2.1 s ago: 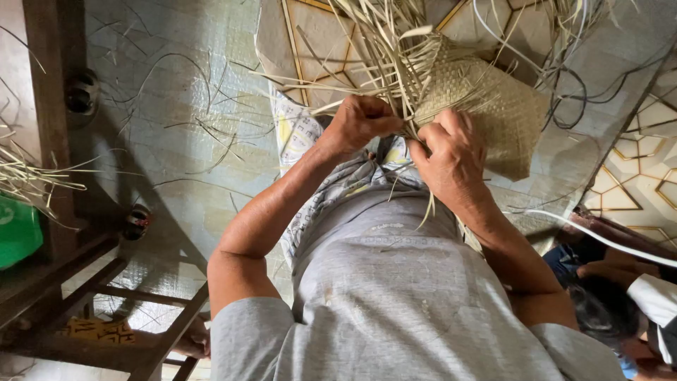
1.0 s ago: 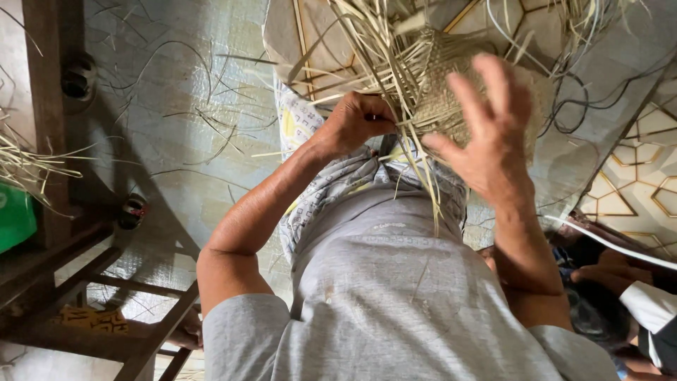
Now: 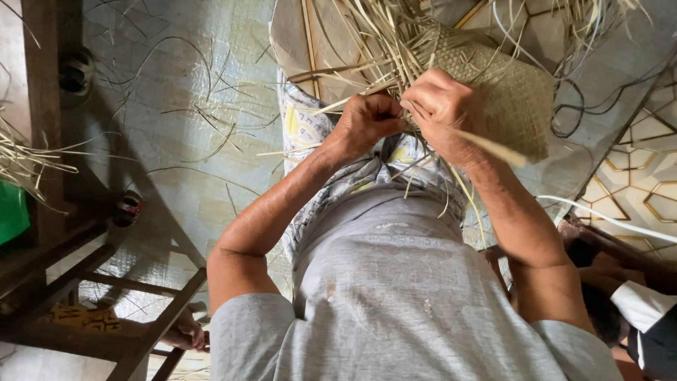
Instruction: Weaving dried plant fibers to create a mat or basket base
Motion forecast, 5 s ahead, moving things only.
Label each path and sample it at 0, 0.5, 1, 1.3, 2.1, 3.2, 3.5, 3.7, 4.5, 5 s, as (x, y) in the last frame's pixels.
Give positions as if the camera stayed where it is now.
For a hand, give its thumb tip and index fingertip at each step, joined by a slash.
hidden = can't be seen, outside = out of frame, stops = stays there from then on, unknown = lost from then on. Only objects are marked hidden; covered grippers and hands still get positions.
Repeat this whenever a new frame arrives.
left hand: (406, 126)/(397, 125) (409, 116)/(399, 120) (402, 112)/(401, 120) (408, 113)/(405, 116) (408, 116)/(407, 118) (414, 118)/(407, 125) (418, 121)/(406, 126) (416, 116)/(402, 122) (417, 114)/(411, 123) (416, 113)/(404, 120)
right hand: (400, 94)/(405, 98) (414, 119)/(422, 112) (479, 67)/(495, 87) (431, 132)/(419, 107) (420, 116)/(415, 120) (421, 122)/(420, 122) (409, 91)/(417, 98) (416, 98)/(424, 97) (420, 126)/(422, 125) (402, 236)/(398, 246)

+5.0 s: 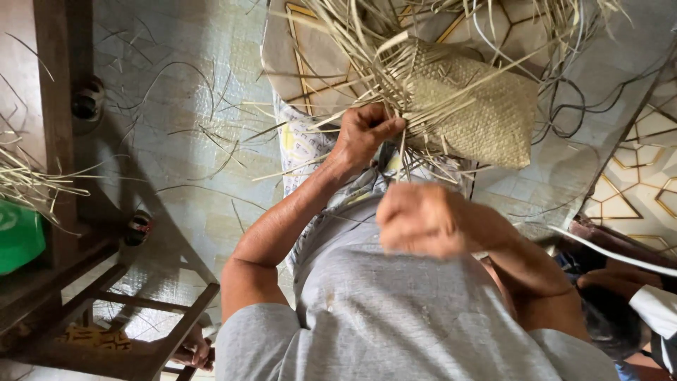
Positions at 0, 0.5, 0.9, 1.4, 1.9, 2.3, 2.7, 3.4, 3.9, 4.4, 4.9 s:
partly woven straw basket with loose fiber ends: (457, 97) (462, 96) (458, 96) (453, 87) (455, 84) (460, 86) stops
left hand: (404, 122)/(393, 130) (413, 126)/(402, 122) (410, 130)/(400, 128) (406, 129)/(390, 124) (393, 127)/(382, 120) (406, 123)/(398, 131) (408, 127)/(408, 124) (414, 124)/(398, 131) (397, 135)/(396, 132) (397, 125)/(397, 124) (395, 128)/(394, 123)
right hand: (389, 243)/(387, 252) (417, 357)/(374, 368) (443, 340)/(407, 366) (407, 127)/(399, 114) (409, 126)/(408, 118) (427, 92)/(433, 93) (438, 91)/(434, 67) (404, 148)/(417, 154) (405, 142)/(409, 146) (405, 132)/(412, 122) (407, 130)/(400, 122)

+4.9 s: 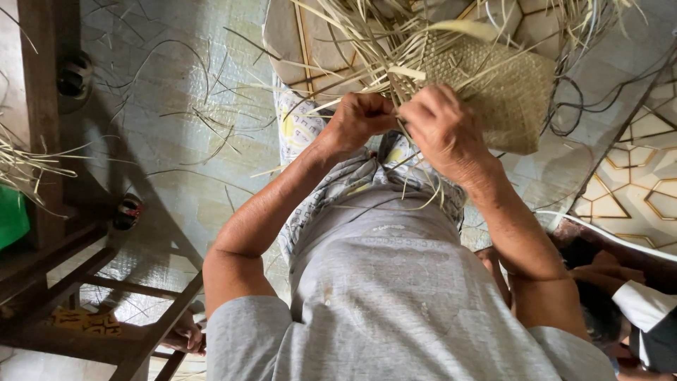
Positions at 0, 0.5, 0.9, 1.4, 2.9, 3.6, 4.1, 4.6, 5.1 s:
right hand: (412, 123)/(406, 115) (392, 107)/(389, 109) (404, 137)/(413, 124) (391, 116)/(396, 108) (409, 137)/(412, 147) (401, 117)/(392, 101) (393, 113)/(392, 115) (422, 91)/(420, 106) (406, 129)/(416, 115)

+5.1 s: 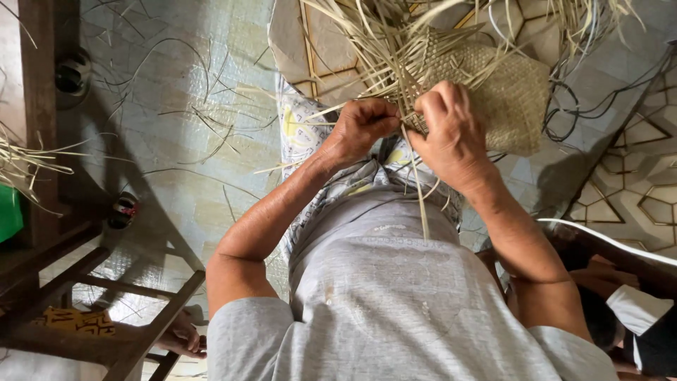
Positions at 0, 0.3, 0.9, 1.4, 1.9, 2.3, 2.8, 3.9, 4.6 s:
left hand: (402, 124)/(403, 119) (396, 123)/(397, 117) (397, 120)/(396, 116) (400, 118)/(390, 123) (400, 117)/(395, 120) (397, 116)/(394, 119) (402, 116)/(400, 119) (403, 120)/(400, 127) (395, 112)/(394, 117)
right hand: (411, 128)/(423, 115) (406, 124)/(422, 110) (395, 119)/(392, 119) (404, 117)/(415, 111) (463, 75)/(468, 84) (430, 127)/(436, 120) (410, 131)/(404, 108) (393, 96)/(392, 97) (403, 130)/(407, 122)

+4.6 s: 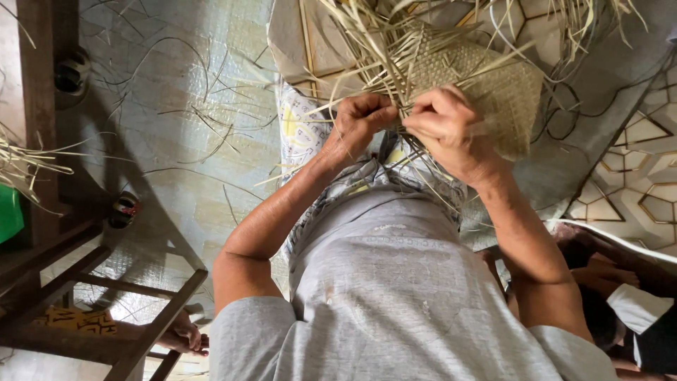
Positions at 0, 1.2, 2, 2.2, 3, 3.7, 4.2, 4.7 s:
left hand: (396, 111)/(394, 116) (407, 112)/(400, 122) (406, 114)/(393, 123) (406, 122)/(395, 127) (411, 120)/(399, 125) (411, 120)/(402, 117) (416, 125)/(408, 119) (415, 129)/(409, 118)
right hand: (403, 130)/(407, 122) (406, 100)/(408, 99) (472, 165)/(467, 166) (420, 115)/(418, 109) (421, 76)/(423, 81) (413, 131)/(416, 108) stops

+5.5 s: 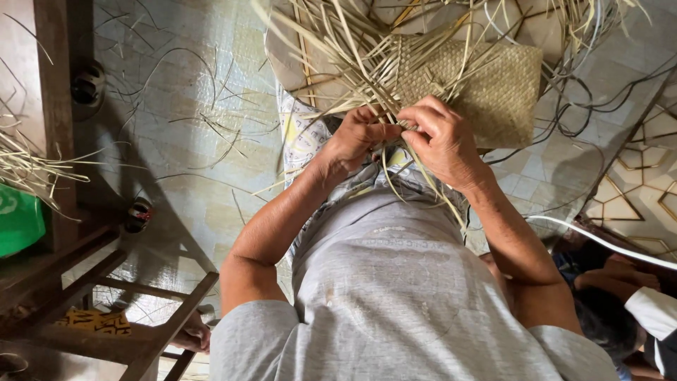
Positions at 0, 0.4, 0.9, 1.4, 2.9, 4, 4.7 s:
left hand: (411, 132)/(404, 121) (407, 120)/(396, 117) (400, 118)/(390, 122) (399, 111)/(386, 127) (388, 121)/(388, 125) (393, 135)/(394, 127) (393, 124)/(385, 130)
right hand: (404, 133)/(397, 118) (402, 127)/(393, 113) (398, 126)/(402, 118) (348, 220)/(342, 223) (371, 89)/(373, 93) (399, 138)/(392, 132) (387, 92)/(393, 108)

